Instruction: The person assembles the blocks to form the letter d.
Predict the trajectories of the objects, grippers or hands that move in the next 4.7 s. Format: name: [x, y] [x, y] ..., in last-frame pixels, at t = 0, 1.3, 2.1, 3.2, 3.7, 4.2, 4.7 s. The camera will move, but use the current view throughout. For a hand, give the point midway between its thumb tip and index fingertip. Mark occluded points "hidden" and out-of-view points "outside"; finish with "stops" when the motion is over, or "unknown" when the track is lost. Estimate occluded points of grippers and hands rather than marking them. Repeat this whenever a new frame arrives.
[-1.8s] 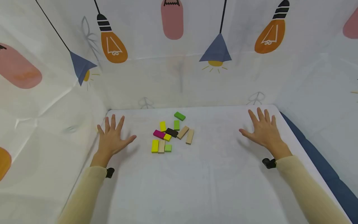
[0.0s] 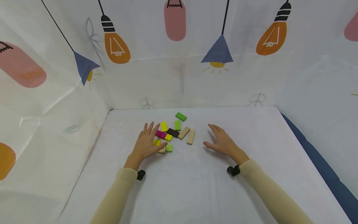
plain wooden block: [191, 137] [191, 137] [190, 137] [199, 140] [207, 149] [204, 155] [204, 154]
plain wooden block: [184, 133] [184, 133] [184, 133] [188, 136] [193, 137] [196, 137] [200, 138]
left hand: [162, 134] [177, 133] [179, 136] [191, 139] [195, 140] [197, 139] [201, 140]
right hand: [207, 134] [196, 137] [192, 138] [201, 142] [208, 151] [206, 158] [207, 157]

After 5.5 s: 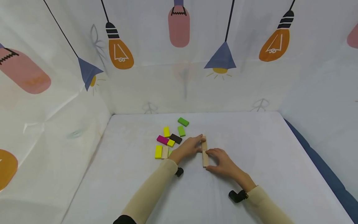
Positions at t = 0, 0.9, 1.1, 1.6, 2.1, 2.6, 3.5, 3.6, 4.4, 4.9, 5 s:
left hand: [206, 146] [204, 147] [204, 147] [205, 148] [206, 148] [206, 149] [205, 149] [205, 150] [200, 146] [186, 138] [183, 136]
right hand: [208, 161] [207, 162] [207, 162] [207, 163] [207, 163] [207, 164] [209, 160] [209, 159] [207, 153] stops

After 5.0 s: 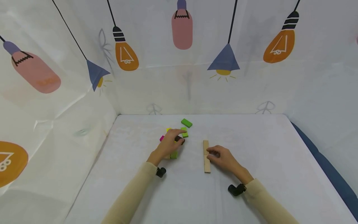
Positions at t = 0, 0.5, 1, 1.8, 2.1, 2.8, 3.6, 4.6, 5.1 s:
light green block: [185, 133] [185, 133] [185, 133] [185, 133] [186, 133] [188, 133] [194, 134] [203, 136] [205, 136]
left hand: [185, 137] [177, 137] [185, 132] [186, 133] [187, 134] [189, 134] [196, 136] [205, 138] [206, 138]

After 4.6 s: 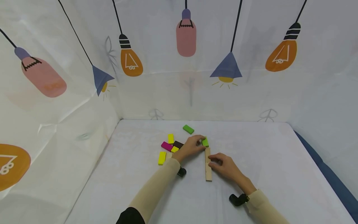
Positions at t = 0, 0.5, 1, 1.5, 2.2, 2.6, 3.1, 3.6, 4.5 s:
left hand: [207, 144] [208, 144] [208, 145] [208, 144] [210, 145] [210, 143] [208, 143] [198, 131] [192, 130]

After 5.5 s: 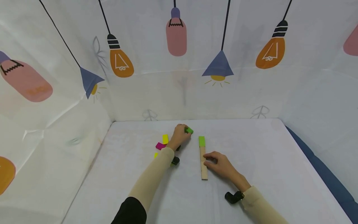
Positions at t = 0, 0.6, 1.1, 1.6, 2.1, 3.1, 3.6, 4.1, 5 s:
darker green block: [189, 131] [197, 131] [200, 132] stops
left hand: [189, 132] [198, 133] [201, 134] [201, 134] [202, 133] [202, 133] [203, 134] [203, 136] [197, 143]

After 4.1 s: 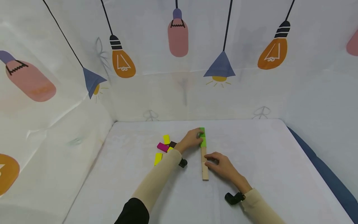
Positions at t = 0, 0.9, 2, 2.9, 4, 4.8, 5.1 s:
left hand: [204, 137] [198, 144] [169, 154] [158, 148] stops

